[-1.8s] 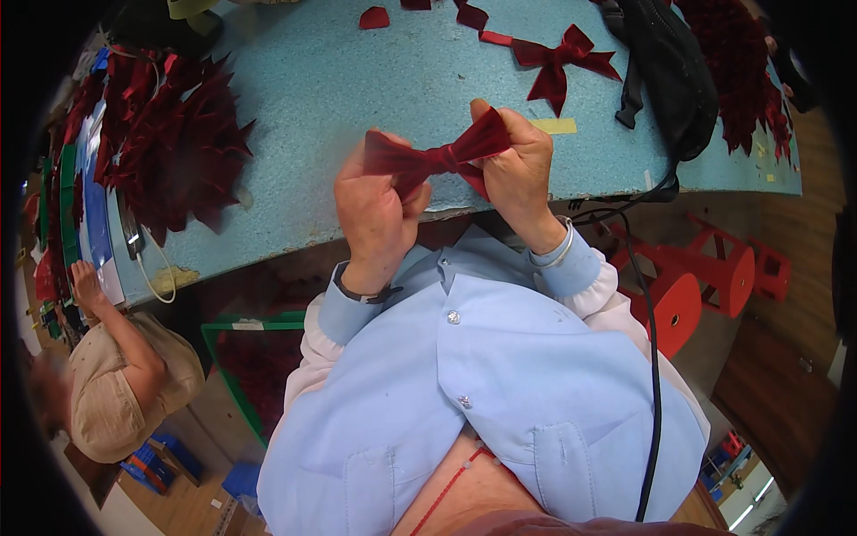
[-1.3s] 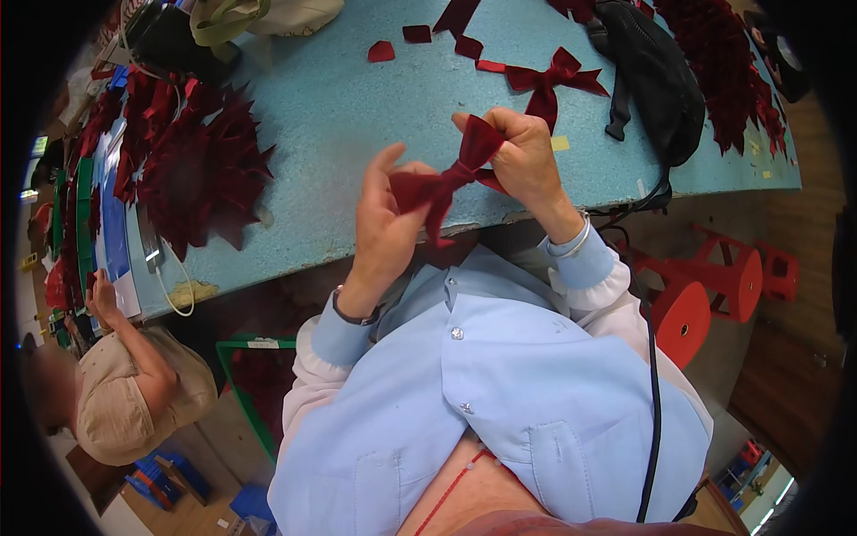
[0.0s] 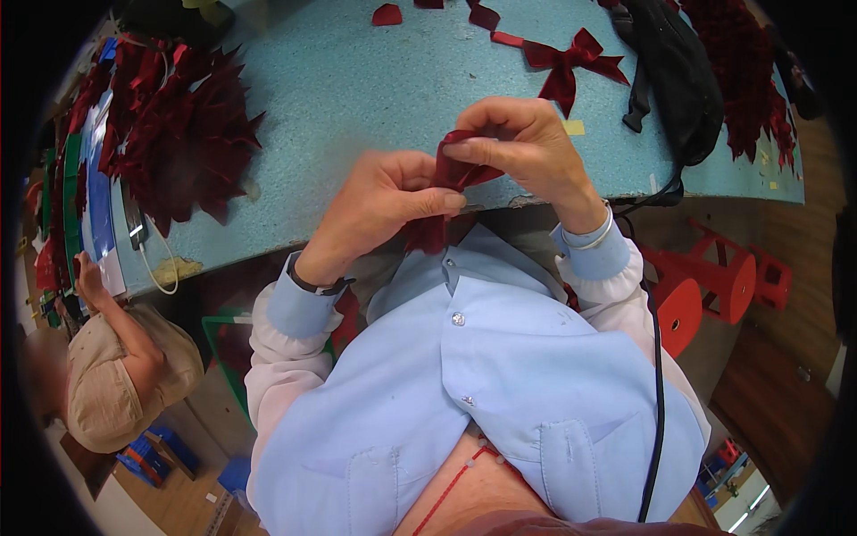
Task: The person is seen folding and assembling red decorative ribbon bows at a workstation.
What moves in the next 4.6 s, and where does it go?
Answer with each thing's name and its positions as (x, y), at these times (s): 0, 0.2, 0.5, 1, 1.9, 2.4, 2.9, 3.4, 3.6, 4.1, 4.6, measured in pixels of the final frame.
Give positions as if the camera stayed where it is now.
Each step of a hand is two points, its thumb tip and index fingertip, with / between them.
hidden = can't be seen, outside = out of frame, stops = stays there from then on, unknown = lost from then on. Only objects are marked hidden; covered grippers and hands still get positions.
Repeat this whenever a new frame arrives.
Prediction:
dark red velvet ribbon bow: (445, 188) (443, 187) (434, 187) (431, 182) (397, 187) (396, 185) (373, 175) (402, 175) (410, 144) (455, 162) (463, 127)
left hand: (456, 191)/(461, 180) (452, 192)/(460, 182) (434, 176)/(446, 163) (425, 169)/(445, 167) (388, 167)/(407, 157) (394, 172)/(402, 167) (365, 162)/(372, 152) (398, 159)/(408, 145) (407, 152)/(413, 136) (444, 157)/(475, 158) (473, 132)/(476, 117)
right hand: (457, 158)/(453, 135) (453, 140)/(452, 135) (448, 149)/(446, 137) (447, 170)/(454, 159) (419, 169)/(416, 152) (402, 145)/(402, 146) (409, 112)/(405, 113) (439, 131)/(428, 113) (454, 139)/(439, 118) (506, 132)/(496, 123) (532, 119)/(519, 112)

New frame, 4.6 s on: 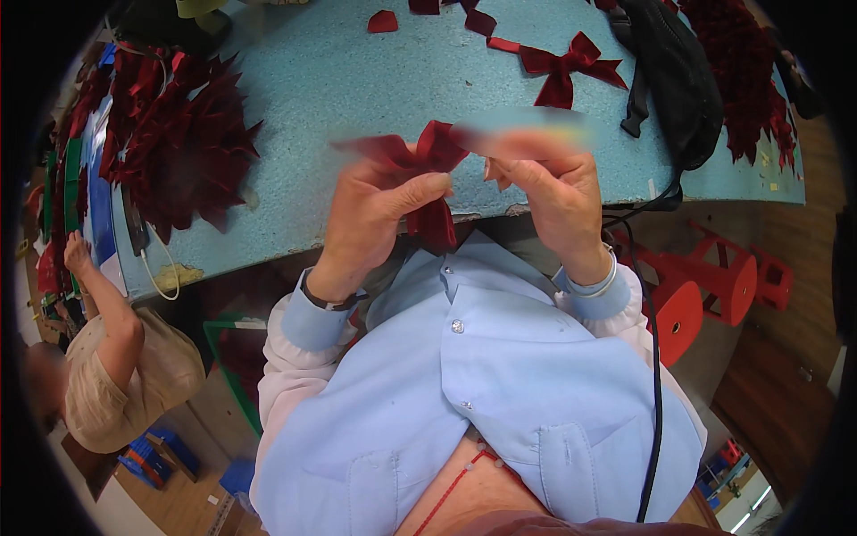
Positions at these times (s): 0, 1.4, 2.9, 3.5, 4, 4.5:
dark red velvet ribbon bow: (428, 172) (412, 166) (357, 192) (359, 193) (353, 202) (359, 209)
left hand: (438, 177)/(444, 156) (419, 154)/(432, 154) (354, 168)/(370, 159) (363, 172)/(379, 163) (353, 172)/(372, 170) (358, 196)/(371, 187)
right hand: (498, 161)/(486, 152) (461, 131)/(442, 128) (395, 169)/(394, 170) (392, 170)/(393, 155) (387, 167)/(384, 159) (384, 167)/(384, 161)

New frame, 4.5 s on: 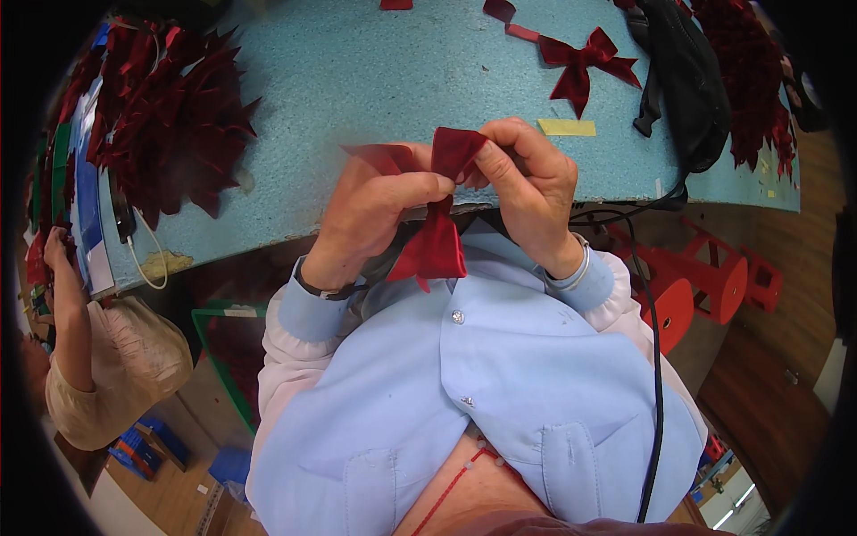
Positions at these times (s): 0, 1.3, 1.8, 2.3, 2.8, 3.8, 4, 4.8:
dark red velvet ribbon bow: (438, 201) (451, 192) (461, 183) (485, 196) (508, 235) (518, 222) (526, 226) (485, 195)
left hand: (441, 184)/(453, 175) (454, 176)/(452, 178) (466, 170)/(464, 160) (496, 170)/(497, 168) (528, 212)/(511, 188) (523, 187)/(527, 180) (528, 190)/(535, 184) (488, 189)/(514, 174)
right hand: (476, 151)/(475, 143) (479, 149)/(486, 147) (488, 131)/(488, 132) (526, 145)/(532, 134) (589, 176)/(578, 153) (573, 187)/(563, 182) (577, 190)/(567, 184) (519, 141)/(516, 150)

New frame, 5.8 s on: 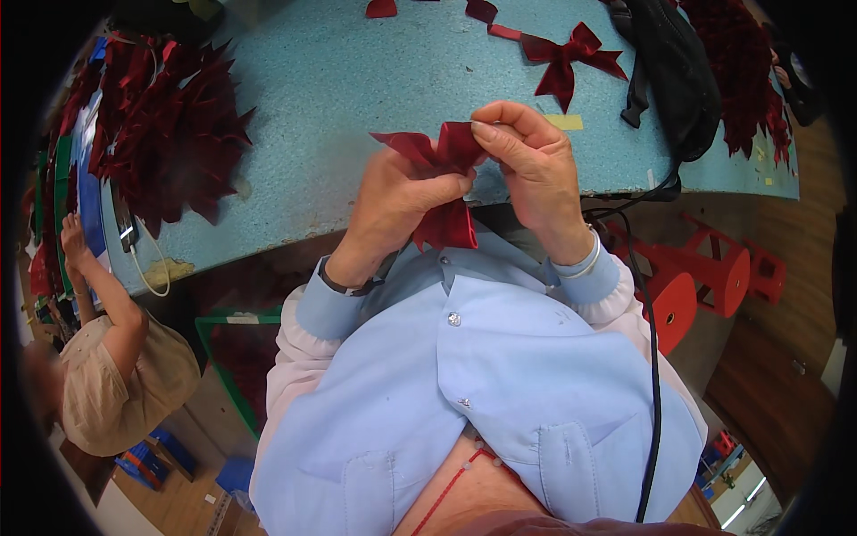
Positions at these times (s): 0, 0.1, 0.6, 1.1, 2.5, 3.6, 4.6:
dark red velvet ribbon bow: (447, 177) (453, 173) (449, 149) (428, 142) (453, 139) (454, 128) (448, 118)
left hand: (466, 178)/(469, 157) (467, 177)/(472, 154) (461, 151)/(444, 115) (419, 148)/(426, 126) (454, 156)/(458, 133) (449, 134)/(449, 120) (435, 117)/(437, 120)
right hand: (485, 132)/(475, 113) (491, 125)/(480, 107) (487, 119)/(482, 86) (471, 111)/(467, 89) (479, 108)/(482, 87) (496, 128)/(497, 113) (468, 117)/(472, 106)

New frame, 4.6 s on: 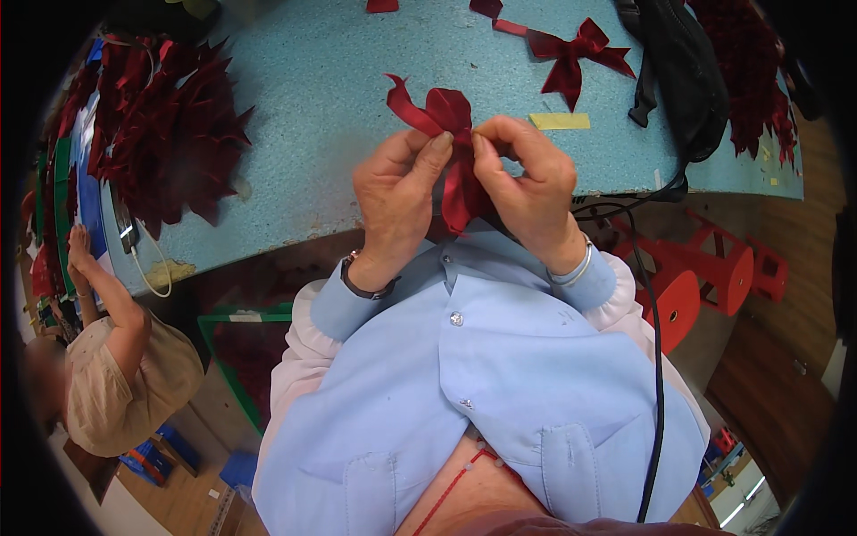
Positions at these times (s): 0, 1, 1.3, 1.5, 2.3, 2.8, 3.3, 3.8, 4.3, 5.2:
dark red velvet ribbon bow: (459, 142) (442, 156) (409, 170) (411, 194) (475, 205) (504, 220) (505, 213) (483, 177) (454, 169) (464, 166)
left hand: (445, 141)/(447, 144) (430, 161)/(432, 138) (417, 172)/(421, 147) (423, 192)/(435, 169) (476, 206)/(485, 210) (498, 230)/(506, 221) (491, 234)/(499, 202) (468, 197)/(490, 183) (455, 191)/(467, 177) (458, 171)/(457, 149)
right hand: (482, 142)/(487, 129) (459, 158)/(464, 153) (458, 179)/(461, 150) (462, 157)/(461, 103) (475, 146)/(481, 137) (495, 196)/(487, 179) (506, 145)/(498, 137) (508, 169)/(497, 145) (513, 151)/(507, 150) (481, 156)/(474, 149)

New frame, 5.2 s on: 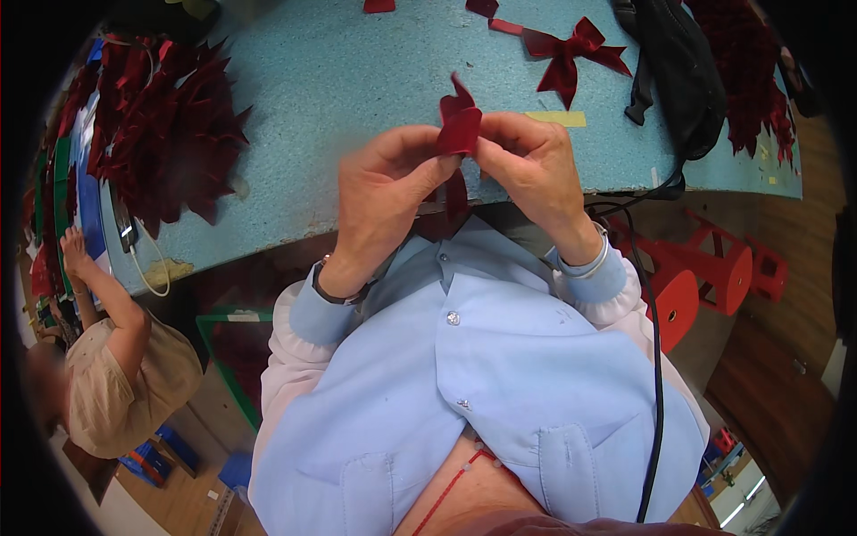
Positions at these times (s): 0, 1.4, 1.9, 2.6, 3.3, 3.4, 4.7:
dark red velvet ribbon bow: (455, 147) (442, 164) (426, 171) (444, 155) (437, 167) (436, 161) (428, 153)
left hand: (449, 152)/(448, 131) (435, 157)/(437, 138) (411, 143)/(422, 143) (434, 131)/(436, 116) (431, 148)/(447, 137) (432, 147)/(449, 136) (398, 191)/(399, 191)
right hand: (472, 138)/(466, 132) (458, 135)/(451, 141) (459, 144)/(445, 131) (472, 138)/(462, 130) (462, 159)/(451, 143) (460, 160)/(448, 144) (445, 131)/(432, 124)

